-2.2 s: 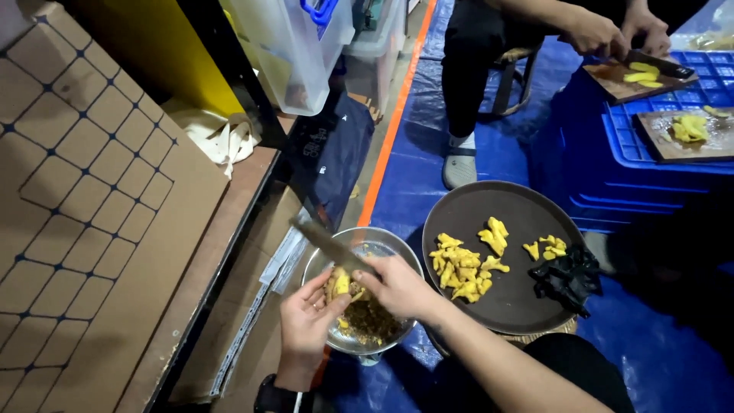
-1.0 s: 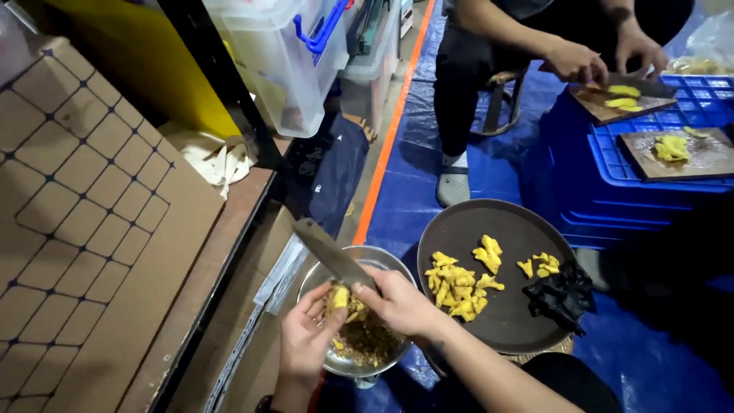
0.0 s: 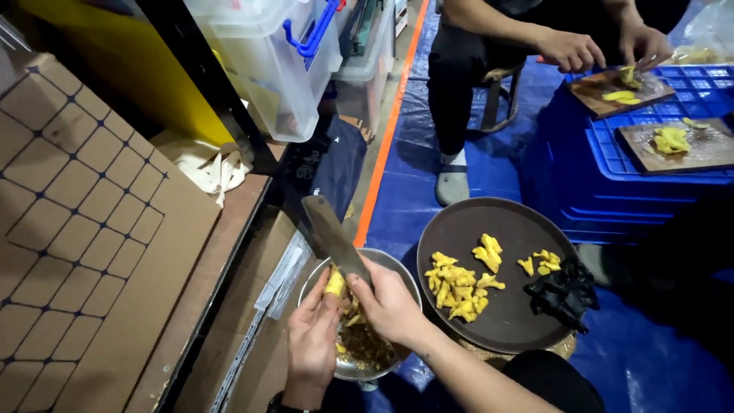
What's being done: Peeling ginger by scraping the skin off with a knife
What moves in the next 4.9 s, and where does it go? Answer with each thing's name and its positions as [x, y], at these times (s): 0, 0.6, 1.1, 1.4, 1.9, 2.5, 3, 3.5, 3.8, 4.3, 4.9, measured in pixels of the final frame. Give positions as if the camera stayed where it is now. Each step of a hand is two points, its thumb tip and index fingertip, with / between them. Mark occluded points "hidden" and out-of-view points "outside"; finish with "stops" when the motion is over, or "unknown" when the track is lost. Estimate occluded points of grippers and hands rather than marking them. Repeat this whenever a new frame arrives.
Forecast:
broad knife with wooden handle: [346, 257] [343, 262] [350, 253] [347, 252] [352, 252] [359, 248] [369, 249] [368, 250] [358, 264] [378, 240] [368, 243]
partly peeled ginger piece: [335, 285] [332, 286] [335, 279] [344, 288] [346, 287] [350, 283] [353, 281] [340, 284] [345, 292] [361, 282] [350, 285]
left hand: [334, 294]/[330, 269] [335, 291]/[327, 269] [335, 293]/[331, 268] [352, 301]/[337, 274] [354, 300]/[341, 272] [358, 303]/[346, 278] [352, 302]/[345, 281] [344, 296]/[336, 280] [353, 295]/[346, 281] [361, 300]/[355, 282] [349, 298]/[344, 283]
right hand: [350, 273]/[338, 251] [348, 287]/[350, 243] [349, 271]/[350, 284] [351, 270]/[340, 265] [353, 269]/[342, 264] [360, 264]/[358, 278] [367, 261]/[360, 271] [362, 272]/[361, 265] [366, 281]/[364, 241] [380, 254]/[390, 271] [372, 254]/[376, 276]

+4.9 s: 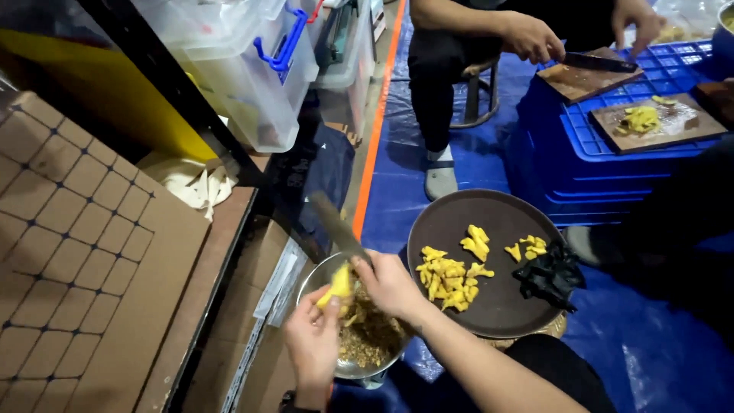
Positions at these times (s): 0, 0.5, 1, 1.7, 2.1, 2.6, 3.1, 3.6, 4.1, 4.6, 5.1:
broad knife with wooden handle: [350, 245] [325, 268] [319, 275] [317, 273] [322, 270] [327, 275] [324, 273] [331, 270] [341, 257] [339, 272] [367, 251]
partly peeled ginger piece: [337, 288] [326, 298] [319, 305] [315, 305] [319, 302] [320, 306] [319, 305] [325, 303] [324, 299] [328, 307] [336, 304]
left hand: [336, 301]/[331, 287] [328, 301]/[322, 285] [318, 303]/[316, 289] [311, 304]/[312, 292] [314, 306]/[317, 293] [314, 305]/[317, 295] [313, 301]/[316, 294] [316, 302]/[319, 295] [340, 310]/[324, 292] [348, 319]/[328, 295] [354, 320]/[332, 292]
right hand: [355, 256]/[361, 276] [336, 281]/[325, 259] [328, 288]/[322, 262] [330, 283]/[320, 261] [330, 281]/[334, 292] [331, 287]/[325, 285] [330, 289]/[322, 272] [333, 285]/[328, 282] [337, 272]/[348, 288] [347, 285]/[352, 297] [361, 263]/[350, 275]

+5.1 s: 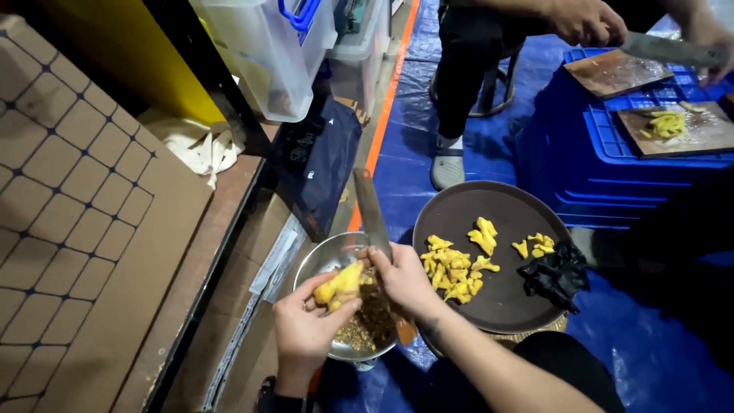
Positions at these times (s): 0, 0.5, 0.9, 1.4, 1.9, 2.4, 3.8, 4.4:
broad knife with wooden handle: [377, 235] [365, 240] [350, 254] [352, 248] [365, 240] [367, 247] stops
partly peeled ginger piece: [342, 287] [340, 290] [332, 293] [332, 290] [340, 277] [347, 280] [310, 270] [340, 272]
left hand: [360, 305]/[338, 273] [355, 308]/[341, 277] [351, 311]/[334, 279] [348, 309]/[327, 278] [347, 292]/[330, 270] [358, 297]/[346, 275] [316, 288]/[310, 272] [342, 291]/[337, 270]
right hand: [371, 246]/[357, 258] [363, 256]/[353, 270] [352, 268]/[365, 287] [351, 265]/[355, 291] [367, 256]/[376, 293] [371, 261]/[365, 262] [364, 271]/[370, 284] [368, 265]/[353, 245]

